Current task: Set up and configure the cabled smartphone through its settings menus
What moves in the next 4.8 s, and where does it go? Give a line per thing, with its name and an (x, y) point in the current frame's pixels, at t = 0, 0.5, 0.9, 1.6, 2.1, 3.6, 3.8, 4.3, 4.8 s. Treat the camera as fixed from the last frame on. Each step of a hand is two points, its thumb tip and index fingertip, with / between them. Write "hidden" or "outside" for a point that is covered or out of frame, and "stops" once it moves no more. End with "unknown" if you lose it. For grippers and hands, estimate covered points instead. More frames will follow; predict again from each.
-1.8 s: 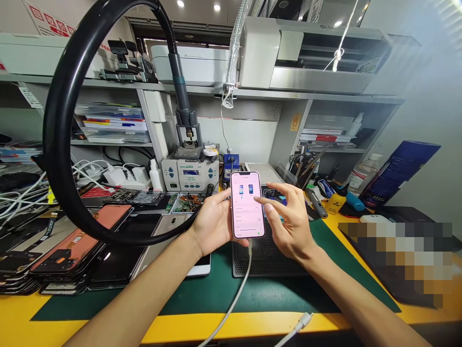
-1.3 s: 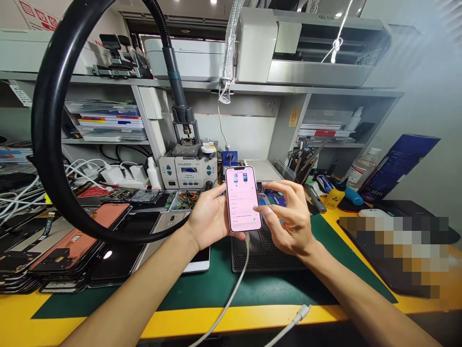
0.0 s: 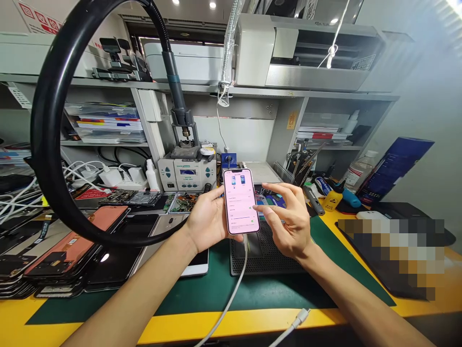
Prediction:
right hand: (270, 208)/(256, 211) (271, 205)/(255, 206) (268, 205)/(252, 206) (272, 202)/(256, 199) (258, 229)/(248, 234) (254, 229)/(241, 227) (262, 226)/(250, 225) (260, 225)/(247, 226) (270, 219)/(254, 217)

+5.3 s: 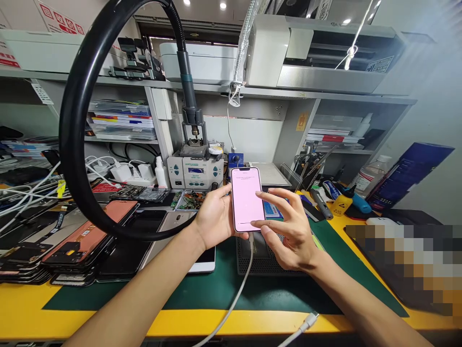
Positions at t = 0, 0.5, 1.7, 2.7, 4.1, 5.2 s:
smartphone with lit screen: (248, 199) (248, 199) (252, 201) (257, 206) stops
left hand: (236, 184)/(261, 190) (236, 183)/(263, 192) (242, 185)/(268, 194) (246, 188)/(271, 198) (244, 188)/(272, 201) (243, 188)/(269, 198)
right hand: (267, 227)/(254, 228) (277, 219)/(260, 220) (280, 211)/(266, 200) (274, 197)/(278, 169) (270, 223)/(253, 198) (265, 218)/(252, 197)

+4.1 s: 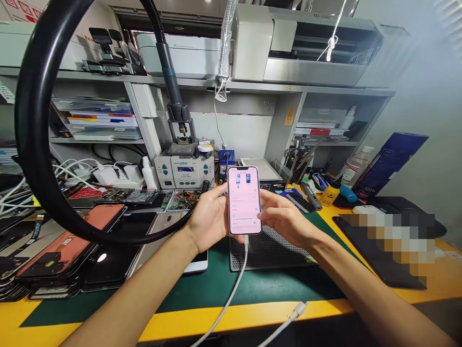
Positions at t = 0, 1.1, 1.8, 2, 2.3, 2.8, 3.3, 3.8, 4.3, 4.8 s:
right hand: (260, 217)/(243, 193) (255, 213)/(242, 193) (257, 214)/(243, 193) (256, 210)/(242, 193) (256, 193)/(244, 196) (257, 192)/(244, 195) (258, 191)/(247, 197) (254, 190)/(247, 199) (258, 188)/(248, 198) (261, 193)/(245, 193)

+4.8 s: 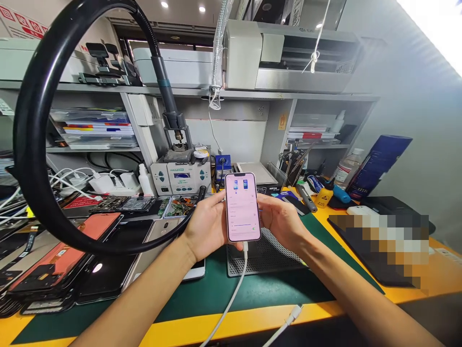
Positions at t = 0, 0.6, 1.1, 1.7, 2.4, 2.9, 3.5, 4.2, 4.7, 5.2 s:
smartphone with lit screen: (243, 206) (242, 206) (240, 205) (240, 206) (240, 206) (241, 205) (228, 193) stops
left hand: (230, 191)/(256, 199) (229, 191)/(256, 198) (228, 190)/(255, 199) (229, 190)/(256, 200) (229, 190)/(256, 200) (228, 189)/(256, 198) (214, 181)/(240, 187) (216, 183)/(243, 191) stops
right hand: (255, 198)/(240, 198) (246, 213)/(238, 202) (254, 225)/(238, 200) (256, 229)/(236, 198) (254, 228)/(238, 198) (257, 229)/(239, 198) (243, 217)/(225, 192) (237, 218)/(226, 195) stops

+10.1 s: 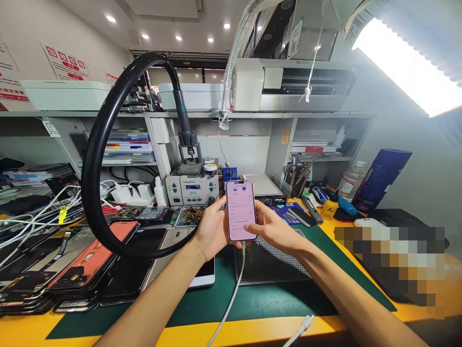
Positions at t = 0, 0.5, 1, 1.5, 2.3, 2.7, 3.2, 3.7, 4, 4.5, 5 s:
right hand: (243, 227)/(237, 209) (242, 228)/(239, 207) (245, 225)/(238, 206) (242, 213)/(238, 206) (251, 215)/(238, 205) (255, 232)/(237, 205) (252, 231)/(238, 205) (254, 232)/(236, 205) (252, 231)/(236, 206) (253, 199)/(239, 209) (257, 193)/(239, 202)

